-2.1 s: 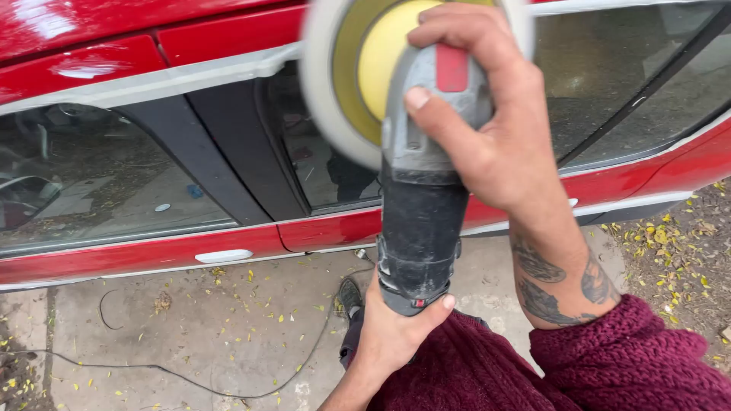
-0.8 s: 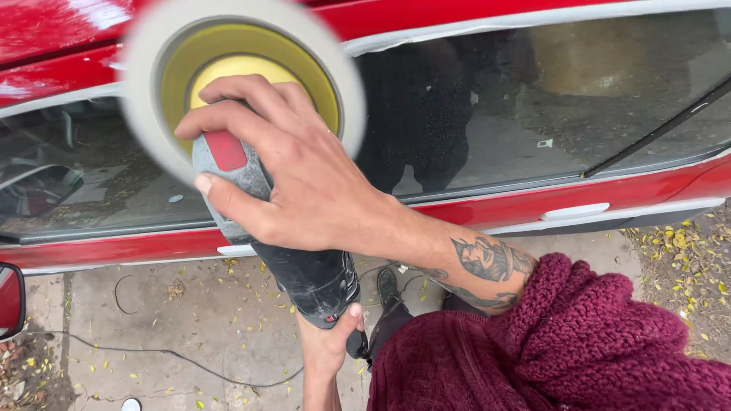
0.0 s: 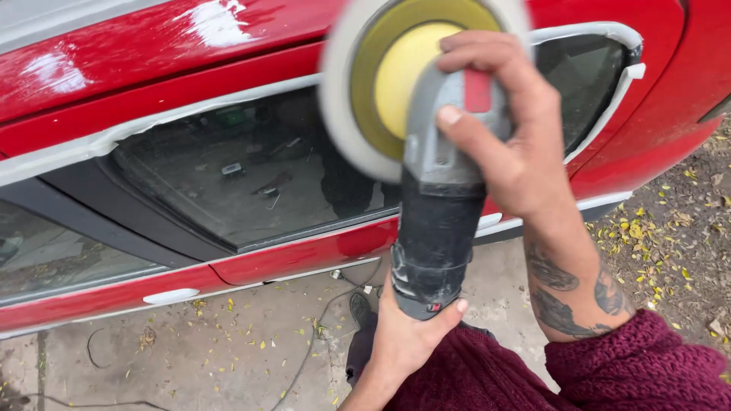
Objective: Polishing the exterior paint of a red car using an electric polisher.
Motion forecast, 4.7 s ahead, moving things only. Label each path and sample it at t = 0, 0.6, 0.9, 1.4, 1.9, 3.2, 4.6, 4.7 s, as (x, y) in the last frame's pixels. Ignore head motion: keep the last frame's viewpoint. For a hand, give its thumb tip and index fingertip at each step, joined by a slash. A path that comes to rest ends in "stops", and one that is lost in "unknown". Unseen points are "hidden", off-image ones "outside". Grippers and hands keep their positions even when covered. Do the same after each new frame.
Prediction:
grey and black electric polisher with round pad: (440, 160) (263, 224) (93, 309) (94, 311) (291, 217) (151, 260) (571, 182) (582, 162)
left hand: (463, 303)/(428, 259) (354, 345)/(346, 342) (247, 396)/(258, 395) outside (366, 360)/(353, 323) (286, 380)/(291, 383) (522, 311)/(473, 230) (529, 308)/(484, 216)
right hand: (448, 118)/(449, 67) (201, 207)/(190, 158) outside outside (213, 121)/(199, 72) (42, 250)/(6, 182) (650, 130)/(643, 119) (655, 108)/(665, 100)

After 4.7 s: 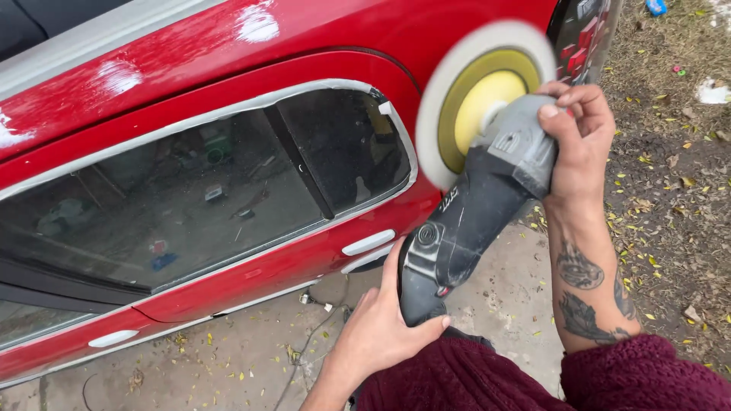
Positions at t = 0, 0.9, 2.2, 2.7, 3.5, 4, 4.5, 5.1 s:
grey and black electric polisher with round pad: (485, 171) (314, 170) (663, 39) (424, 131) (579, 20) outside outside (544, 67)
left hand: (445, 321)/(405, 232) (347, 313)/(311, 299) (599, 221)/(581, 184) (476, 280)/(428, 271) outside/(626, 164) outside outside/(646, 150) outside/(560, 238)
right hand: (548, 112)/(559, 103) (275, 98)/(280, 85) outside (475, 51)/(425, 28) outside unknown

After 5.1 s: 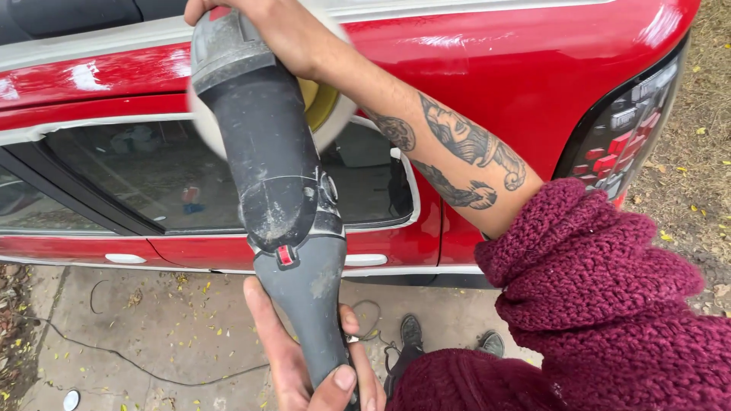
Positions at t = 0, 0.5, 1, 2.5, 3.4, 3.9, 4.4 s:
grey and black electric polisher with round pad: (268, 148) (437, 143) (506, 145) (441, 157) (384, 162) (268, 156) (389, 154)
left hand: (349, 363)/(243, 287) (469, 363)/(384, 258) (492, 370)/(434, 259) (441, 372)/(387, 294) (388, 352)/(341, 287) (336, 340)/(271, 291) (408, 348)/(353, 285)

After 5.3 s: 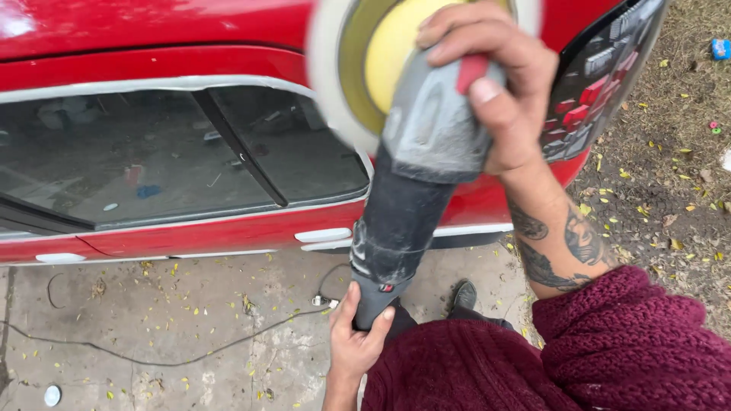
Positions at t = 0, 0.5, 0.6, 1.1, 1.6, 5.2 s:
grey and black electric polisher with round pad: (417, 154) (164, 169) (138, 167) (259, 167) (466, 138) outside
left hand: (388, 311)/(358, 279) (262, 319)/(195, 302) (246, 318)/(176, 305) (320, 313)/(263, 296) (415, 288)/(387, 255) unknown
right hand: (477, 90)/(435, 56) (68, 93)/(24, 77) (17, 92)/outside (217, 106)/(188, 84) (552, 73)/(516, 42) outside

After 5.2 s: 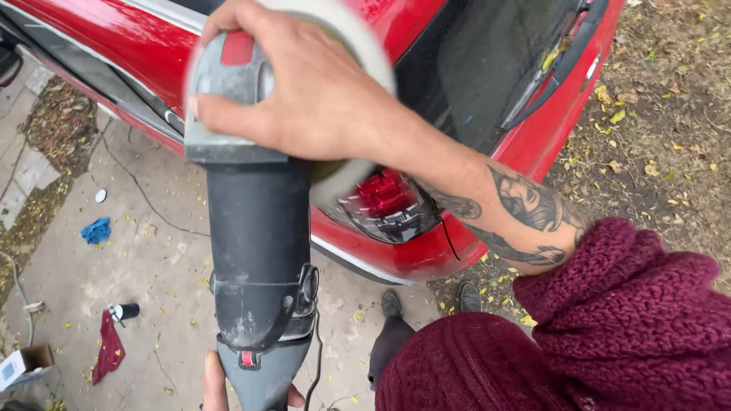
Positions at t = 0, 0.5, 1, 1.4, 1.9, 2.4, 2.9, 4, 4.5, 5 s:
grey and black electric polisher with round pad: (265, 194) (243, 250) (290, 217) (261, 263) (264, 230) (279, 252) (279, 228) (296, 232) (291, 212) (253, 124)
right hand: (203, 120)/(213, 42) (158, 205)/(169, 140) (159, 115)/(182, 133) (133, 184)/(169, 181) (131, 200)/(163, 190) (189, 169)/(206, 152) (200, 179)/(180, 130) (224, 212)/(204, 161) (206, 187)/(180, 142) (160, 77)/(135, 32)

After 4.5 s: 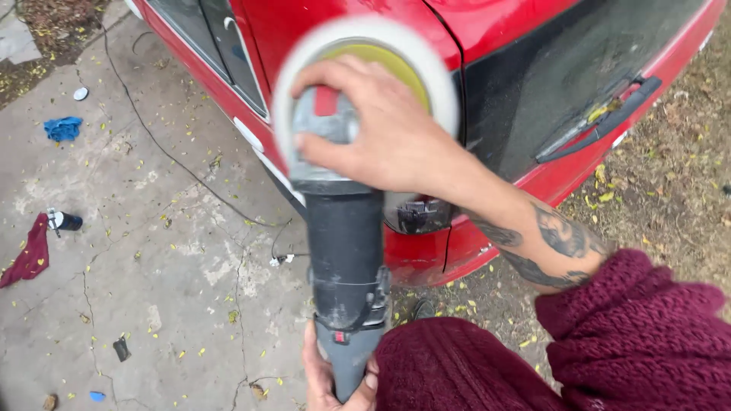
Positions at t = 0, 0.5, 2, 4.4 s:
grey and black electric polisher with round pad: (346, 200) (358, 105) (374, 146) outside
left hand: (364, 370)/(296, 327) (395, 274)/(334, 227) (407, 286)/(350, 250) outside
right hand: (307, 147)/(302, 94) (311, 26)/outside (322, 96)/(313, 51) outside

